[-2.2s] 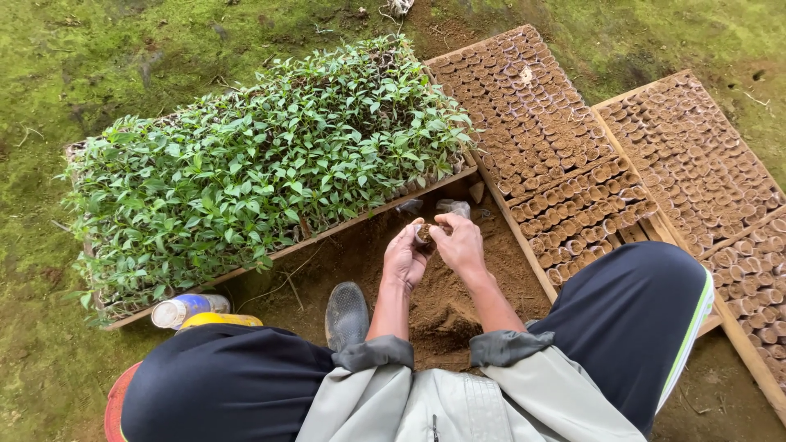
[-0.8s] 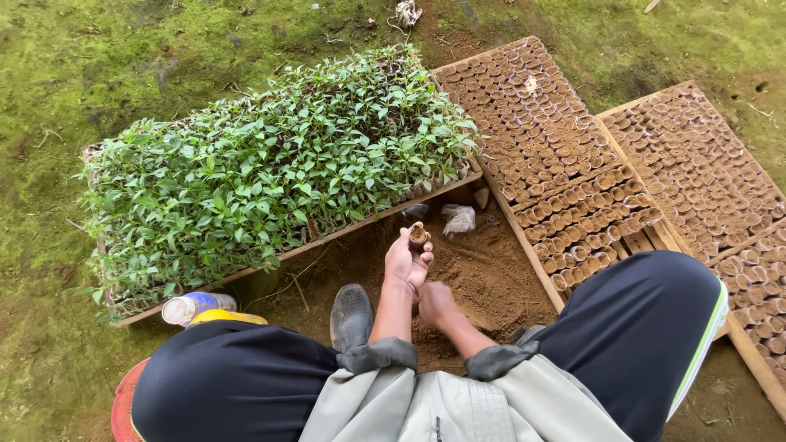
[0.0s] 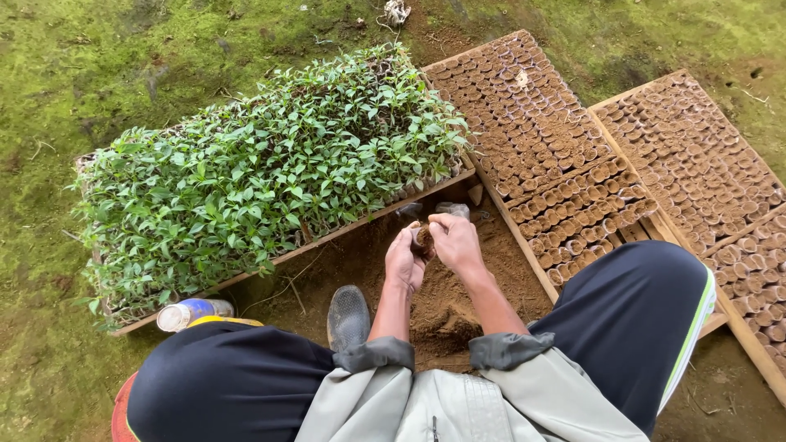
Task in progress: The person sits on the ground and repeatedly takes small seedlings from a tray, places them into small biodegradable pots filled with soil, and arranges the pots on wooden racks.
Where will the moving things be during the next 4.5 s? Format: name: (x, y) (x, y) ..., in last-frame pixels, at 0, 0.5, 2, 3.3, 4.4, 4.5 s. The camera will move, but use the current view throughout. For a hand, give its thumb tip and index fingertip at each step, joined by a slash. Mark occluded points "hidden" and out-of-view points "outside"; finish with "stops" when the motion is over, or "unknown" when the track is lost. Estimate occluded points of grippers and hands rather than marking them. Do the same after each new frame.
small plastic seedling bag: (421, 237) (425, 239) (459, 235) (637, 238) (607, 236) (607, 236)
left hand: (403, 227)/(414, 222) (407, 229)/(421, 223) (436, 224)/(452, 219) (565, 255)/(546, 245) (537, 242)/(522, 236) (533, 243)/(520, 238)
right hand: (428, 226)/(424, 220) (423, 231)/(435, 227) (468, 226)/(475, 226) (634, 239)/(637, 234) (610, 232)/(611, 230) (609, 231)/(611, 231)

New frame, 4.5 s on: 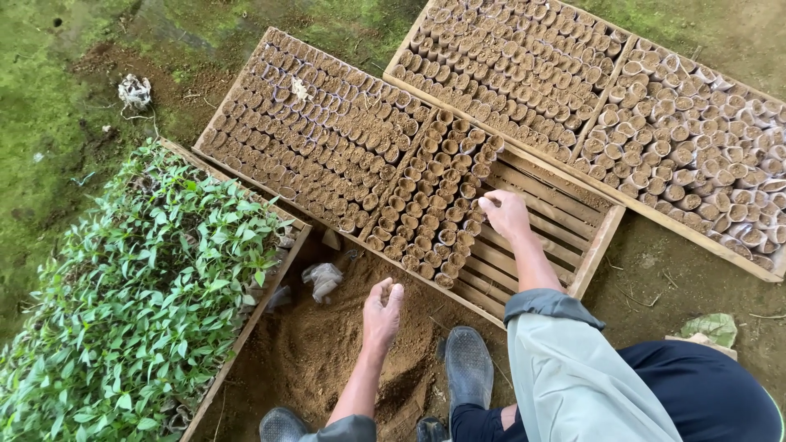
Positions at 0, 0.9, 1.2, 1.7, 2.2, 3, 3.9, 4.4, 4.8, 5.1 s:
small plastic seedling bag: hidden hidden (283, 295) (288, 302) (300, 327) (310, 337) (302, 343) (297, 345) stops
left hand: (401, 289)/(392, 282) (310, 341)/(316, 340) (293, 360)/(300, 358) (287, 350)/(292, 345) (294, 339)/(290, 330) (317, 338)/(318, 339) (304, 352)/(302, 351) (293, 355)/(294, 352) stops
right hand: (480, 203)/(484, 197) (304, 303)/(304, 295) (287, 291)/(292, 289) (295, 299)/(293, 297) (303, 323)/(311, 334) (304, 344)/(309, 340) (309, 342)/(310, 342) (303, 346)/(310, 335) (330, 358)/(329, 323) (340, 381)/(338, 358)

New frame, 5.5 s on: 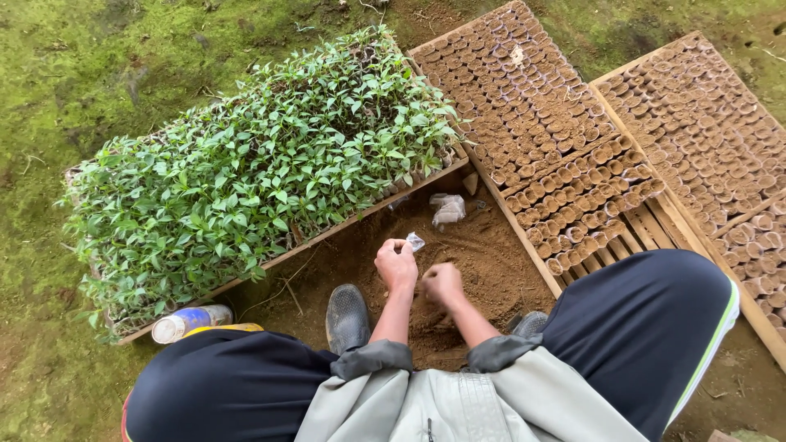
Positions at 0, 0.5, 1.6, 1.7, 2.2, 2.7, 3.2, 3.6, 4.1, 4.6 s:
left hand: (410, 248)/(411, 248) (416, 244)/(416, 242) (422, 245)/(423, 243) (425, 247)/(425, 244) (410, 240)/(418, 241) (411, 239)/(411, 238) (405, 240)/(408, 237) (397, 241)/(400, 238) (390, 236)/(402, 232) (391, 236)/(401, 233)
right hand: (423, 286)/(417, 286) (427, 239)/(424, 231) (436, 238)/(439, 243) (429, 243)/(434, 243) (421, 246)/(424, 242) (424, 253)/(424, 242) (431, 239)/(431, 233) (411, 278)/(410, 250) (426, 298)/(423, 299) (420, 233)/(418, 228)

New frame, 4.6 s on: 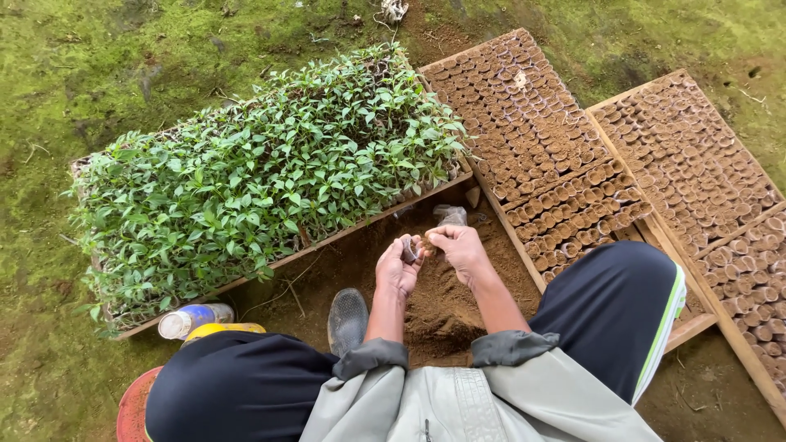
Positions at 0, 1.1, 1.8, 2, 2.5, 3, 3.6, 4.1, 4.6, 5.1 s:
small plastic seedling bag: (409, 250) (414, 250) (415, 252) (415, 251) (412, 246) (409, 248) (413, 248) (415, 245) (425, 242) (428, 238)
left hand: (394, 238)/(404, 236) (398, 239)/(407, 236) (407, 241)/(412, 240) (407, 240)/(411, 237) (399, 237)/(410, 230) (392, 238)/(404, 233) (399, 238)/(406, 231) (402, 237)/(408, 231) (410, 233)/(422, 229) (419, 232)/(434, 226)
right hand: (428, 235)/(425, 231) (423, 244)/(419, 236) (418, 251)/(423, 252) (419, 237)/(422, 235) (412, 304)/(431, 281) (427, 290)/(420, 293) (428, 232)/(422, 225) (426, 236)/(418, 228) (423, 238)/(432, 229) (444, 291)/(453, 286)

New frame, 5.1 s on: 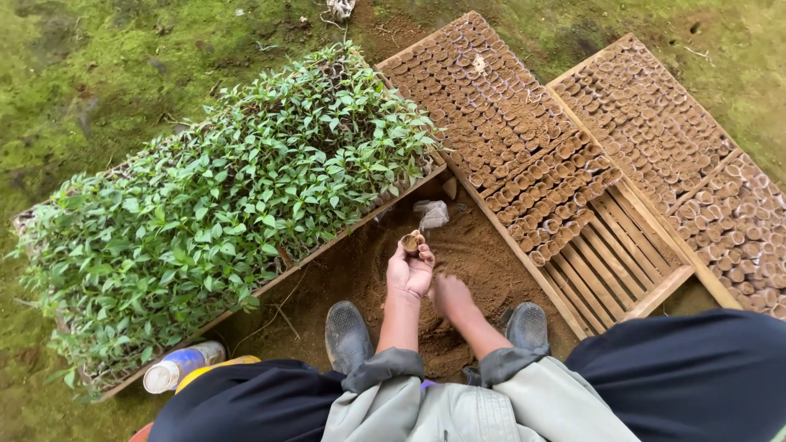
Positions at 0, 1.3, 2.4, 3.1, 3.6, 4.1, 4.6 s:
small plastic seedling bag: (410, 244) (443, 234) (593, 202) (577, 208) (572, 206) hidden hidden
left hand: (400, 240)/(414, 232) (428, 226)/(435, 220) (521, 226)/(521, 229) (508, 223)/(509, 226) (480, 231)/(479, 233) (424, 252)/(424, 251) (382, 262)/(384, 264)
right hand: (434, 292)/(442, 286) (445, 232)/(456, 223) (594, 204)/(592, 201) (578, 205)/(575, 204) (578, 203)/(584, 200) (475, 197)/(475, 193) (378, 235)/(380, 217)

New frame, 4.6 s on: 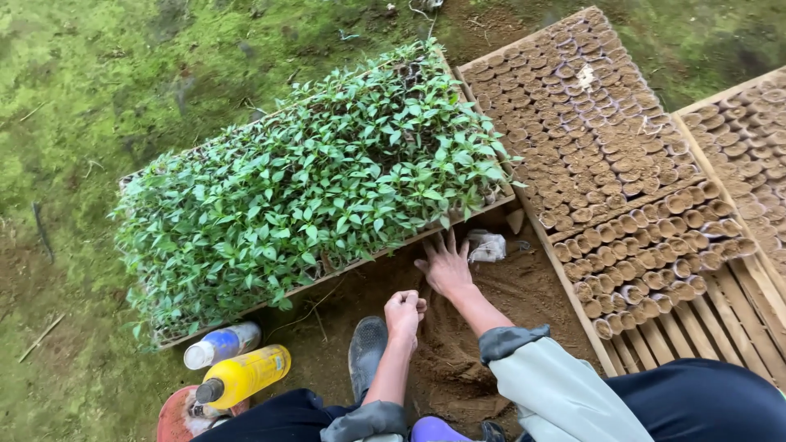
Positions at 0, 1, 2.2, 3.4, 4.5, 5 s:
small plastic seedling bag: hidden (461, 282) (466, 284) (436, 282) (471, 271) (484, 279)
left hand: (415, 294)/(418, 294) (452, 275)/(450, 271) (464, 291)/(459, 277) (429, 283)/(433, 284) (463, 272)/(468, 272) (482, 280)/(486, 280)
right hand: (417, 263)/(425, 242) (468, 279)/(471, 276) (467, 288)/(463, 284) (452, 284)/(454, 282) (490, 283)/(491, 279) (501, 274)/(501, 267)

